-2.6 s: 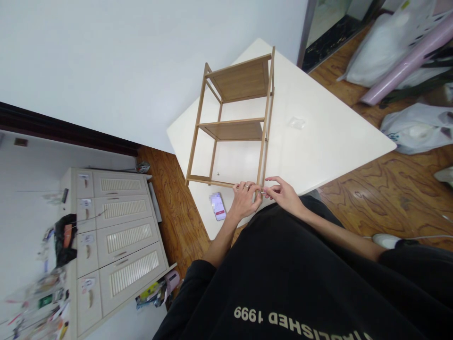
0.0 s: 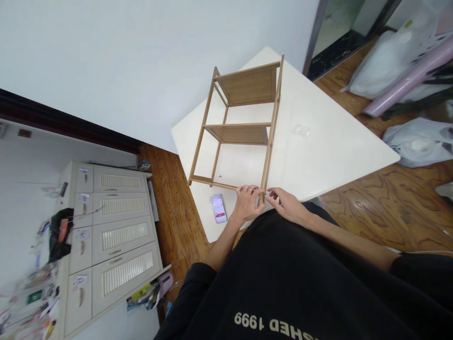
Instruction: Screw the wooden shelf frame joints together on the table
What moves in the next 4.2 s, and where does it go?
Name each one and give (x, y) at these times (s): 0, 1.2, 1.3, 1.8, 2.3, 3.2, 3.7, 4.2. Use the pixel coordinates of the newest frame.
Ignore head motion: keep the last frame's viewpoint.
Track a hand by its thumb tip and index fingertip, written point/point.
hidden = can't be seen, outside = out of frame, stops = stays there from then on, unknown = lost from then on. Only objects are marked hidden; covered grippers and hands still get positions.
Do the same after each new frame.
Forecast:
left hand: (260, 200)/(264, 193) (257, 198)/(263, 192) (258, 198)/(263, 192) (261, 198)/(264, 189) (257, 199)/(263, 190) (262, 201)/(257, 184) (260, 202)/(244, 184) (259, 202)/(244, 184)
right hand: (266, 197)/(266, 193) (265, 198)/(270, 204) (267, 189)/(269, 201) (268, 195)/(267, 195) (264, 194)/(266, 211) (264, 202)/(269, 204) (264, 201)/(271, 206) (263, 189)/(266, 199)

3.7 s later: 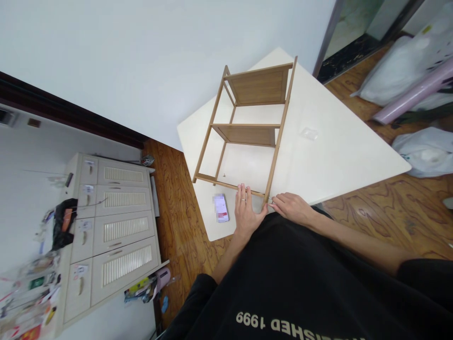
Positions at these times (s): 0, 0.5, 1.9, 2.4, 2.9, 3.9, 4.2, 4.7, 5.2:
right hand: (270, 204)/(276, 209) (268, 191)/(271, 201) (269, 204)/(274, 206) (270, 189)/(275, 201) (272, 200)/(273, 197) (270, 193)/(271, 211) (269, 205)/(274, 205) (268, 191)/(273, 201) (270, 199)/(273, 199)

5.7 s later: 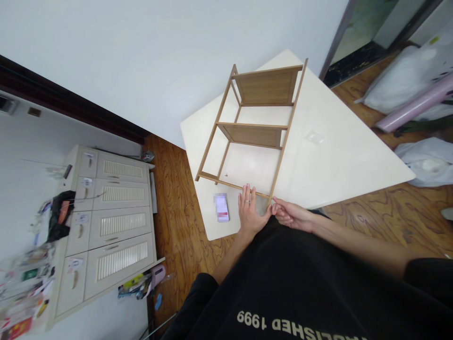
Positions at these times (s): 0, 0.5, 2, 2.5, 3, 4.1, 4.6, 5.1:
small metal hex key: (274, 200) (276, 202) (275, 198) (274, 199) (275, 198) (292, 196) (303, 198) (308, 193)
left hand: (269, 205)/(254, 187) (269, 206)/(255, 187) (269, 205)/(255, 186) (269, 206)/(256, 187) (268, 205)/(255, 187) (233, 166)/(233, 163) unknown
right hand: (271, 196)/(275, 213) (273, 211)/(276, 204) (275, 185)/(274, 201) (273, 188)/(274, 199) (274, 192)/(276, 200) (296, 192)/(294, 195) (305, 195)/(303, 196) (309, 189)/(307, 190)

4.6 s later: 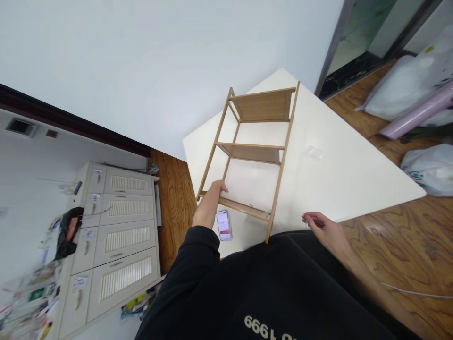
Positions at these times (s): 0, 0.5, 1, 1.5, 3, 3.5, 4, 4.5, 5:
small metal hex key: (304, 219) (310, 213) (292, 198) hidden hidden hidden hidden hidden hidden
small dark screw: hidden hidden (259, 179) (306, 174) (297, 155) (294, 154) stops
right hand: (306, 216)/(305, 217) (310, 209)/(309, 210) (292, 196)/(292, 195) (307, 174)/(306, 183) (298, 152)/(294, 159) (295, 153)/(291, 160) (294, 152)/(290, 160) (295, 150)/(289, 162) (295, 149)/(291, 163)

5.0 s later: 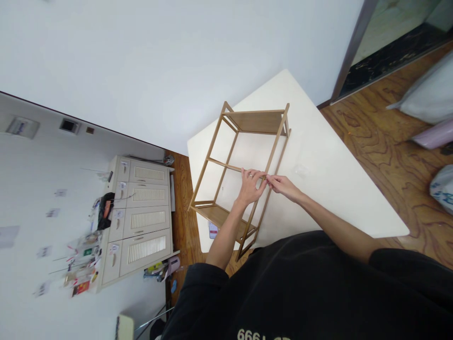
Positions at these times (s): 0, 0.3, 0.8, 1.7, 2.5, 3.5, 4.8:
left hand: (265, 181)/(266, 175) (265, 180)/(267, 175) (266, 181)/(264, 175) (263, 180)/(263, 174) (259, 179)/(263, 176) stops
right hand: (266, 174)/(266, 185) (270, 174)/(266, 183) (272, 183)/(273, 184) (267, 179)/(267, 179) (268, 179)/(268, 181) (266, 182)/(267, 182) (265, 182)/(269, 182)

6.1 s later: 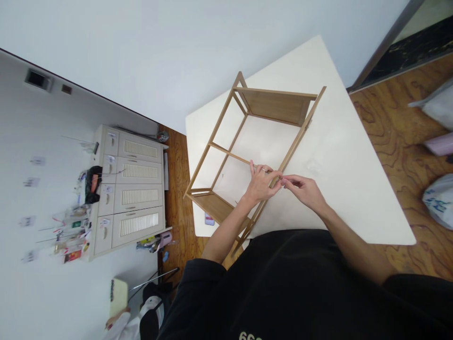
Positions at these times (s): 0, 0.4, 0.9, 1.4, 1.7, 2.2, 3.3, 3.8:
right hand: (282, 181)/(280, 180) (283, 181)/(285, 181) (285, 180)/(283, 180) (284, 181)/(282, 180) (284, 182)/(280, 180) (281, 178)/(284, 179) (285, 182)/(281, 182) (285, 170)/(286, 170)

